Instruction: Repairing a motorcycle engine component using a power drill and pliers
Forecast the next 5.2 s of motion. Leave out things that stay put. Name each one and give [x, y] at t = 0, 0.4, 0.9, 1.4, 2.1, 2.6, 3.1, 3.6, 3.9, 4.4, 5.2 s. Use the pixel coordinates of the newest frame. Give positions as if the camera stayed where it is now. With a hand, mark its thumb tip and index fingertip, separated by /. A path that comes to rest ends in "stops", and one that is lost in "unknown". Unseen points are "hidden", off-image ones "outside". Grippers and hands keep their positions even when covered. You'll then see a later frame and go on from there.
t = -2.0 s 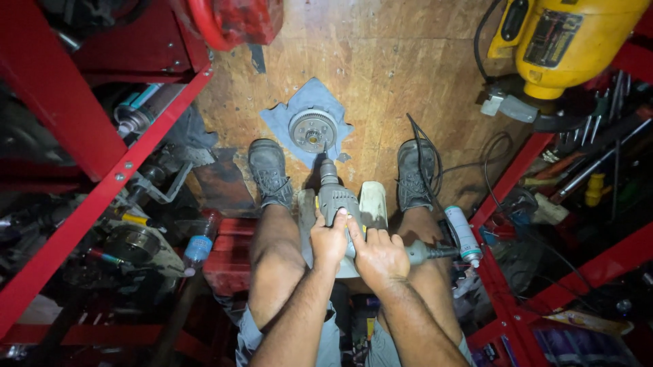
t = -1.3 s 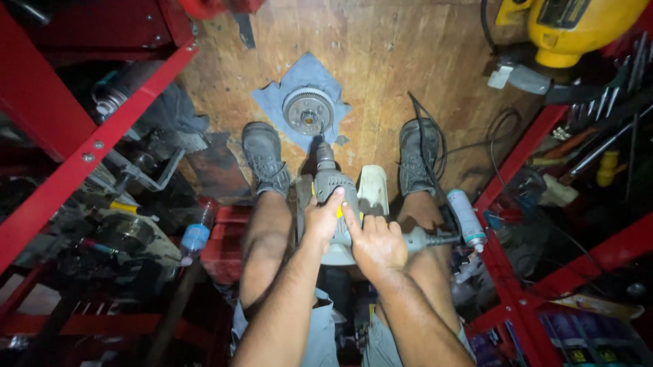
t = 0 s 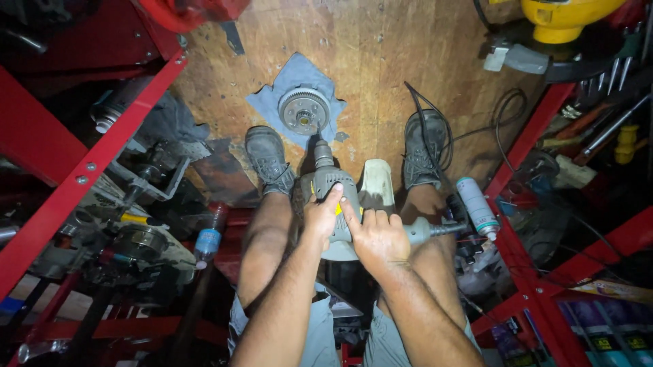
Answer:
grey corded power drill: [334, 190] [330, 189] [328, 188] [323, 190] [322, 190] [321, 190] [318, 190] [321, 188] [335, 207] [330, 179] [294, 127]
left hand: [344, 185]/[334, 192] [346, 184]/[335, 193] [344, 183]/[329, 192] [338, 187]/[319, 193] [333, 185]/[321, 192] [335, 188]/[322, 192] [333, 187]/[320, 192] [335, 184]/[316, 192] [345, 201]/[327, 196] [335, 187]/[322, 167] [308, 154]/[263, 95]
right hand: [364, 220]/[345, 201] [361, 219]/[341, 200] [358, 220]/[339, 200] [349, 224]/[330, 204] [346, 224]/[327, 201] [344, 225]/[326, 202] [340, 225]/[321, 199] [344, 226]/[328, 200] [359, 252]/[351, 216] [362, 219]/[378, 179] [381, 164]/[402, 108]

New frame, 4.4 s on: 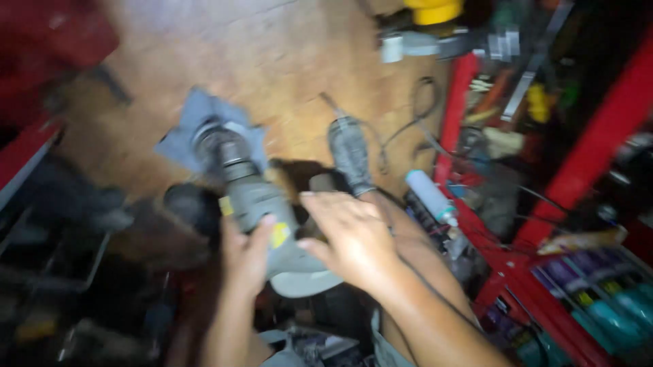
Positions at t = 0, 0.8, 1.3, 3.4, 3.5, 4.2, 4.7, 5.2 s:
grey corded power drill: [261, 212] [179, 167] [165, 223] [139, 145] [137, 171] [201, 312] [200, 277] [211, 268]
needle-nose pliers: hidden hidden hidden hidden hidden [350, 285] [266, 166] [280, 149]
left hand: [268, 220]/[250, 202] [208, 193]/[125, 139] [207, 245]/[106, 198] [183, 166]/[80, 130] [180, 192]/[70, 158] [231, 321]/[142, 308] [230, 292]/[149, 271] [237, 285]/[161, 259]
right hand: [301, 248]/[305, 199] [292, 182]/[288, 115] [324, 203]/[337, 142] unknown

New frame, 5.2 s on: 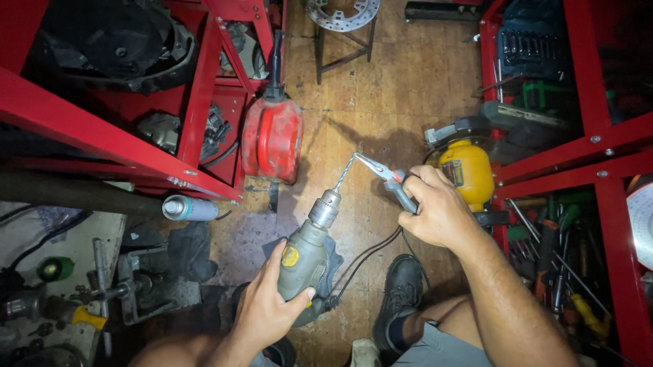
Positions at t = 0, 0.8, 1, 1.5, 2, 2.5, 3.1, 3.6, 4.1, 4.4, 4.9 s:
grey corded power drill: [303, 264] [304, 257] [305, 258] [303, 257] [287, 258] [280, 267] [301, 282] [303, 285] [317, 260] [316, 245] [303, 228]
needle-nose pliers: [390, 178] [379, 181] [376, 182] [396, 163] [359, 223] [371, 229] [397, 203] [336, 193] [477, 144] outside outside
left hand: [309, 293]/[282, 240] [311, 285]/[284, 235] [312, 286]/[285, 236] [310, 291]/[286, 241] [296, 272]/[276, 235] [292, 283]/[263, 246] [316, 297]/[290, 254] [316, 303]/[293, 261] [331, 282]/[304, 242] [321, 266]/[309, 233] [322, 236]/[309, 203]
right hand: [408, 215]/[409, 197] [391, 213]/[398, 206] [385, 213]/[393, 201] [399, 198]/[412, 198] [365, 244]/[371, 230] [391, 252]/[389, 242] [397, 225]/[408, 210] [347, 233]/[354, 208] [460, 170]/[473, 156] outside outside

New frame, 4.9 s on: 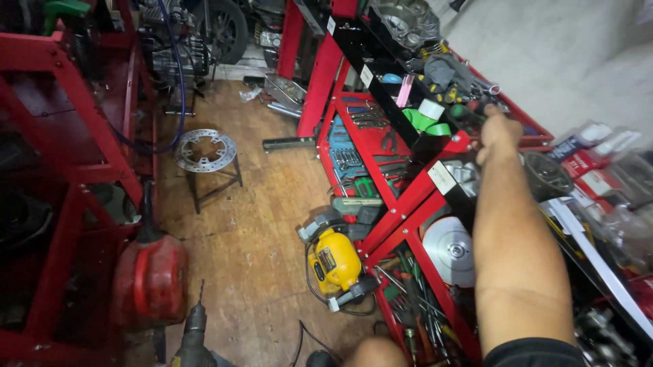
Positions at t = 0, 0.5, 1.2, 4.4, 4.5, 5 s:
grey corded power drill: [192, 353] outside outside outside outside outside
needle-nose pliers: [484, 112] [486, 106] [384, 342] hidden hidden hidden
left hand: [214, 354]/[196, 324] outside/[189, 352] outside outside outside outside
right hand: [488, 104]/[489, 114] [492, 101]/[489, 101] [378, 346]/[390, 328] unknown

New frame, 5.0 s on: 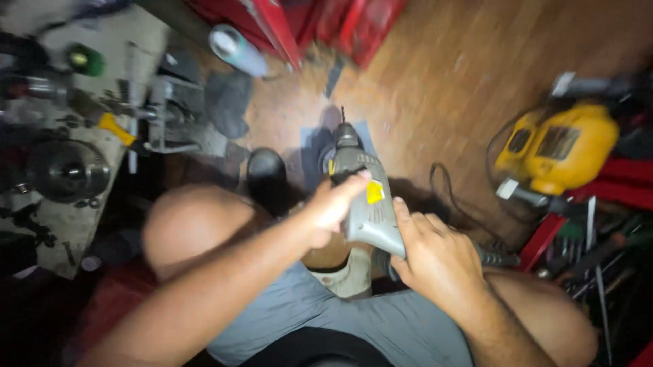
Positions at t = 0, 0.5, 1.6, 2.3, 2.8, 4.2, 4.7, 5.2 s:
grey corded power drill: [365, 192] [365, 215] [350, 232] [350, 234] [349, 235] [349, 224] [351, 202] [353, 205]
left hand: [366, 175]/[369, 185] [360, 206]/[355, 219] [346, 223]/[322, 234] [346, 224]/[328, 232] [346, 224]/[321, 237] [347, 212]/[329, 226] [362, 183]/[329, 205] [365, 198]/[333, 214]
right hand: [395, 262]/[397, 202] [400, 258]/[393, 218] [376, 288]/[377, 241] [376, 297]/[378, 244] [379, 300]/[377, 244] [373, 291]/[377, 232] [373, 242]/[372, 217] [376, 236]/[376, 212]

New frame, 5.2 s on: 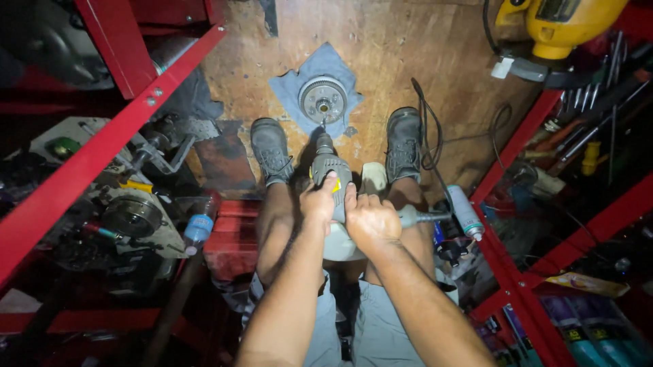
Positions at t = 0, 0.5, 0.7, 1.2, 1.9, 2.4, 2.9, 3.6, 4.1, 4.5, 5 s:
left hand: [339, 169]/[321, 179] [340, 166]/[319, 178] [339, 168]/[317, 178] [343, 171]/[320, 180] [346, 172]/[321, 179] [350, 171]/[324, 182] stops
right hand: [356, 205]/[351, 184] [356, 204]/[350, 183] [355, 204]/[349, 183] [357, 204]/[351, 185] [363, 205]/[357, 185] [373, 203]/[365, 184] [375, 200]/[367, 181] [373, 207]/[367, 184] [371, 207]/[366, 183] [370, 208]/[366, 183] [366, 210]/[363, 185]

